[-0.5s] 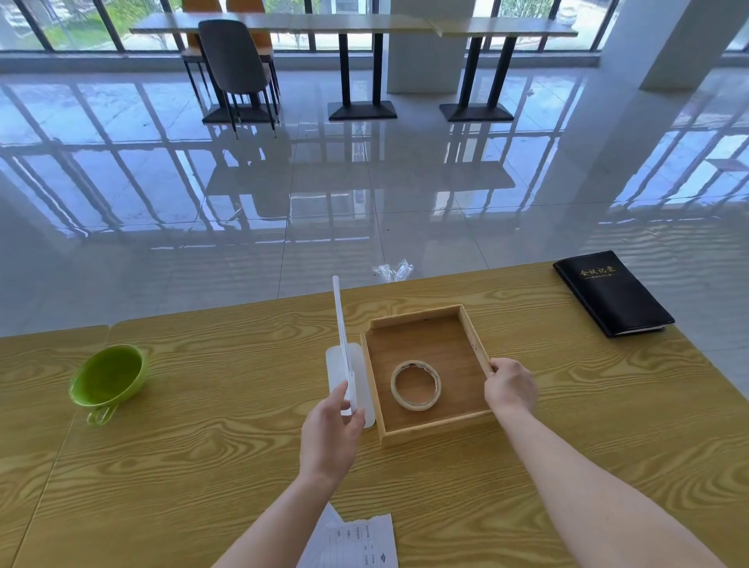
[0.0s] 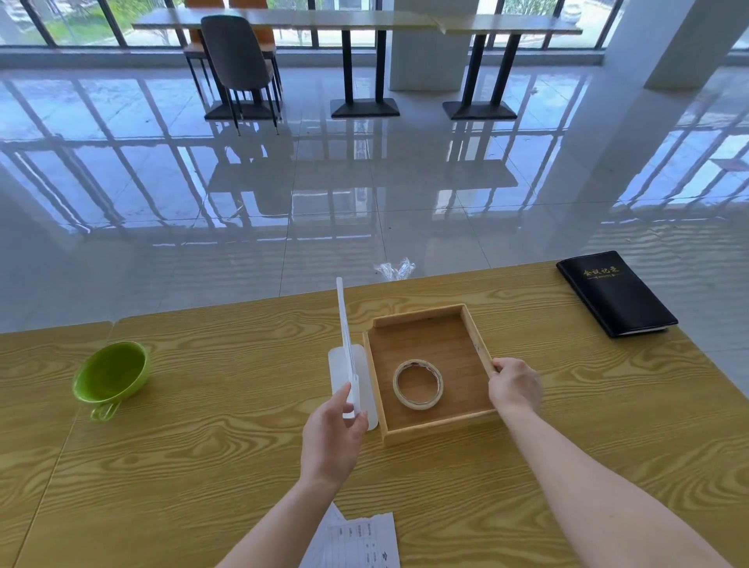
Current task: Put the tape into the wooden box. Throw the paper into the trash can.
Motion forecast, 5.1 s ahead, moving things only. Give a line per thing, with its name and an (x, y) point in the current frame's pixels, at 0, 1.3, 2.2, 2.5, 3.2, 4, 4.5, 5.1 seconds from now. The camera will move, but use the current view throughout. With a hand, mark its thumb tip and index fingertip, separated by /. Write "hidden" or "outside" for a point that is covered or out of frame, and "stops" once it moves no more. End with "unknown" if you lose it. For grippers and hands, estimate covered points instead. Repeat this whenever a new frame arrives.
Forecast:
white plastic sign stand: (350, 360) (353, 376) (352, 382) stops
blank white paper slip: (323, 533) (323, 533) (323, 533) (323, 533) outside (301, 560) (314, 548) outside
printed white paper slip: (363, 545) (363, 545) (363, 545) (363, 545) (377, 549) (375, 539) (407, 513) (461, 551)
left hand: (361, 411)/(348, 399) (374, 435)/(357, 412) (313, 468)/(297, 421) (302, 488)/(289, 439) outside/(297, 528) (288, 553)/(291, 542) (292, 546)/(293, 548) outside
right hand: (500, 374)/(494, 364) (497, 373)/(493, 366) (424, 418)/(427, 388) (410, 441)/(415, 407) outside/(369, 526) (380, 566)/(379, 551) (415, 563)/(424, 567) outside

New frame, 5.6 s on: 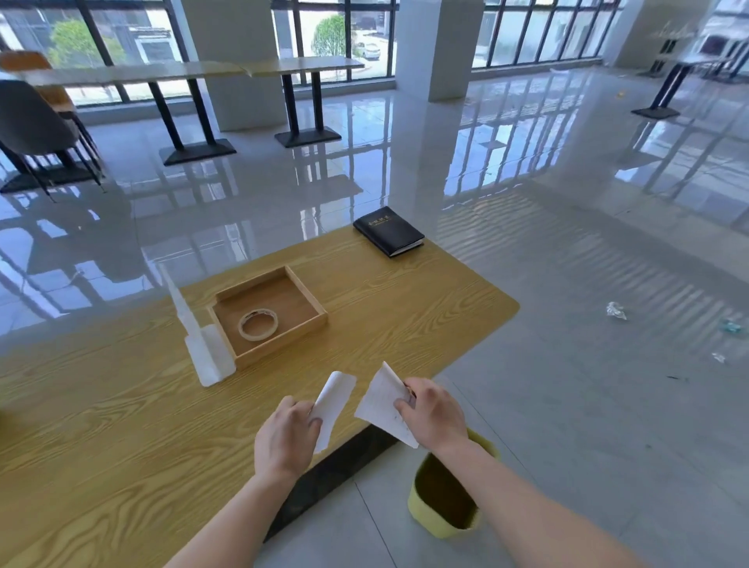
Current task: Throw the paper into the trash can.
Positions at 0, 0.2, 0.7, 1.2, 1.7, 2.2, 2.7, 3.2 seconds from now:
blank white paper slip: (332, 406) (375, 413) (430, 413) (458, 425) (470, 444) (453, 461) (443, 470) hidden
printed white paper slip: (385, 404) (431, 409) (475, 415) (492, 431) (502, 442) (476, 457) (460, 461) (458, 470)
left hand: (315, 416)/(317, 417) (353, 422)/(356, 427) (413, 417)/(415, 423) (447, 426)/(446, 426) (457, 445)/(454, 447) (444, 464)/(443, 467) (441, 473)/(439, 467) (444, 471)/(441, 460)
right hand: (396, 396)/(405, 395) (441, 404)/(450, 405) (486, 414)/(497, 422) (503, 430)/(509, 436) (510, 439)/(510, 441) (482, 458)/(483, 453) (462, 461)/(465, 455) (466, 467)/(468, 457)

